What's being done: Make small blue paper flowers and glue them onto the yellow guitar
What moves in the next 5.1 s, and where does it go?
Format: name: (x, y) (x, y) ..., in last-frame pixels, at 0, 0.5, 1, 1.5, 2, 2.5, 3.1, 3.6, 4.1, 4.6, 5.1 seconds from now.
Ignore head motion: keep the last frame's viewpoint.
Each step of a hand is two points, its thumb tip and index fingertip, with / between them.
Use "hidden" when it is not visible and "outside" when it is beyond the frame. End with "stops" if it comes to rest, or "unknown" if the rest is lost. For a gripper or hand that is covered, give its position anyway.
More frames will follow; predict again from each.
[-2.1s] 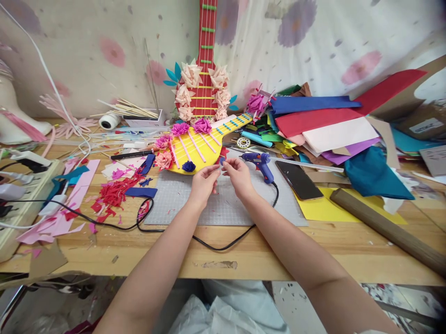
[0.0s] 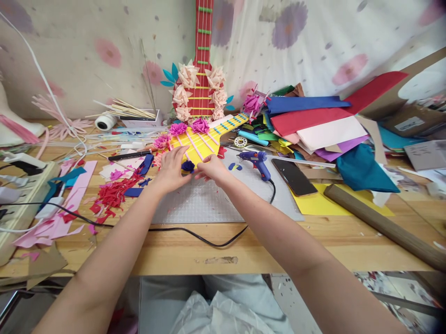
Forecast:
small blue paper petal: hidden hidden hidden hidden hidden hidden hidden (232, 165) (225, 169) (215, 168) (218, 170)
small blue paper petal: (239, 167) (239, 167) (239, 167) (239, 167) (240, 168) (237, 177) (231, 178) stops
left hand: (191, 173)/(190, 148) (188, 170)/(192, 146) (185, 171)/(192, 147) (217, 174)/(224, 164) (220, 181)/(225, 171) (224, 183)/(227, 165) (224, 185)/(230, 167) (223, 182)/(227, 168) (224, 170)/(225, 168) (217, 170)/(216, 170) (221, 172)/(218, 171)
right hand: (195, 168)/(203, 160) (197, 166)/(204, 160) (201, 164)/(207, 157) (245, 170)/(243, 163) (240, 170)/(239, 164) (240, 174)/(241, 169) (239, 171)/(235, 164) (235, 166)/(236, 161) (226, 170)/(229, 168) (260, 172)/(269, 174) (252, 162)/(253, 167)

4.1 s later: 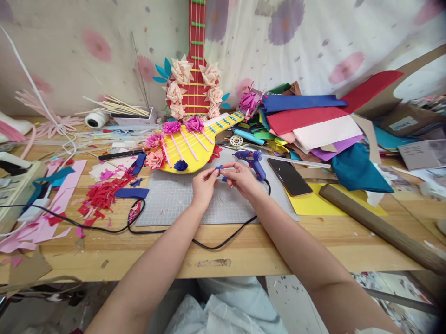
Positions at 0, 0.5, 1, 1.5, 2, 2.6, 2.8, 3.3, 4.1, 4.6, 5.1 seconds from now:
blue hot glue gun: (252, 158) (251, 158) (257, 155) (242, 167) (242, 168) (248, 162) (252, 156) stops
small blue paper petal: (220, 169) (209, 168) (213, 171) (212, 171) (213, 171) (215, 172) (214, 171) (212, 167) (208, 165) (212, 160) (192, 163)
left hand: (219, 170)/(219, 168) (211, 170)/(210, 170) (215, 172)/(212, 171) (212, 172)/(212, 173) (214, 171)/(212, 173) (216, 174)/(215, 173) (217, 172)/(214, 172) (214, 169)/(211, 168) (210, 167)/(210, 166) (195, 163)/(186, 147) (182, 164)/(173, 142)
right hand: (219, 171)/(224, 168) (255, 172)/(264, 174) (246, 162)/(248, 167) (235, 175)/(243, 181) (235, 175)/(242, 180) (242, 167)/(244, 176) (244, 160)/(248, 167) (247, 171)/(260, 173) (207, 165)/(212, 169) (213, 160)/(220, 155) (197, 162)/(194, 153)

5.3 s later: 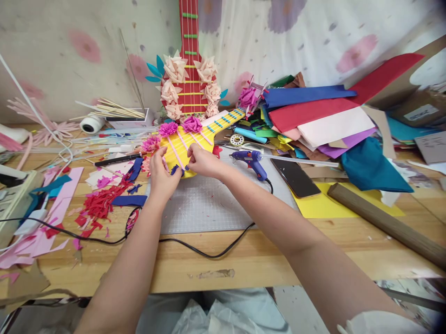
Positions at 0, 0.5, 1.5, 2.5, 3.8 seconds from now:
left hand: (179, 169)/(168, 148) (178, 170)/(169, 149) (178, 170)/(170, 150) (218, 188)/(226, 172) (215, 177)/(214, 173)
right hand: (191, 166)/(188, 157) (187, 167)/(185, 159) (188, 170)/(180, 162) (236, 171)/(230, 169) (215, 174)/(219, 168)

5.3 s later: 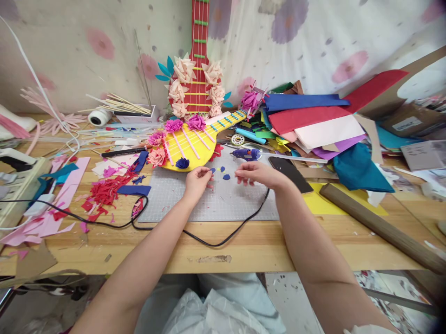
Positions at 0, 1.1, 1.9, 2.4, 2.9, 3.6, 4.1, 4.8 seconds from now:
blue hot glue gun: (249, 155) (243, 167) (242, 168) (242, 168) (252, 156) stops
small blue paper petal: (213, 170) (213, 171) (213, 171) (213, 172) (215, 172) (209, 165) (207, 163) (193, 168)
left hand: (213, 171)/(211, 171) (215, 173)/(212, 173) (215, 173)/(212, 173) (216, 173)/(213, 173) (217, 174)/(213, 173) (213, 167)/(207, 168) (210, 166)/(208, 167) (149, 153)/(146, 152)
right hand: (234, 175)/(237, 178) (237, 174)/(242, 177) (236, 176)/(240, 177) (236, 175)/(238, 176) (243, 160)/(246, 166) (233, 170)/(240, 171) (207, 164)/(211, 164) (197, 167)/(193, 158)

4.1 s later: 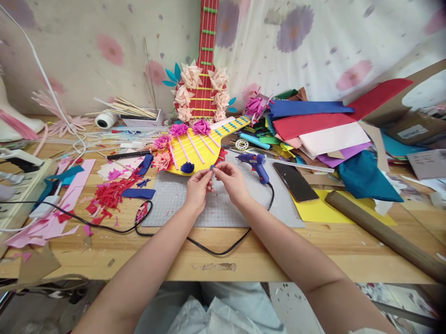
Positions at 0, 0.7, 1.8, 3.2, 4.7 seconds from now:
small blue paper petal: (213, 168) (198, 172) (194, 170) hidden hidden
left hand: (215, 171)/(213, 172) (155, 157)/(153, 156) (161, 159)/(161, 157) (218, 181)/(223, 179) (221, 181)/(219, 174)
right hand: (213, 169)/(216, 169) (202, 171)/(198, 162) (200, 172)/(196, 162) (231, 174)/(226, 168) (223, 179)/(224, 170)

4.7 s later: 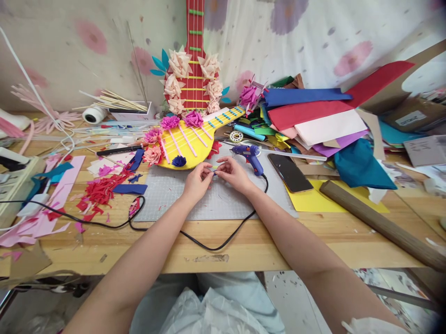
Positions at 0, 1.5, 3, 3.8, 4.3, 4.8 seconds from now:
blue hot glue gun: (249, 153) (249, 153) (249, 153) (241, 163) stops
right hand: (215, 172)/(217, 163) (219, 167)/(220, 164) (252, 162)/(260, 163) (237, 170)/(244, 176) stops

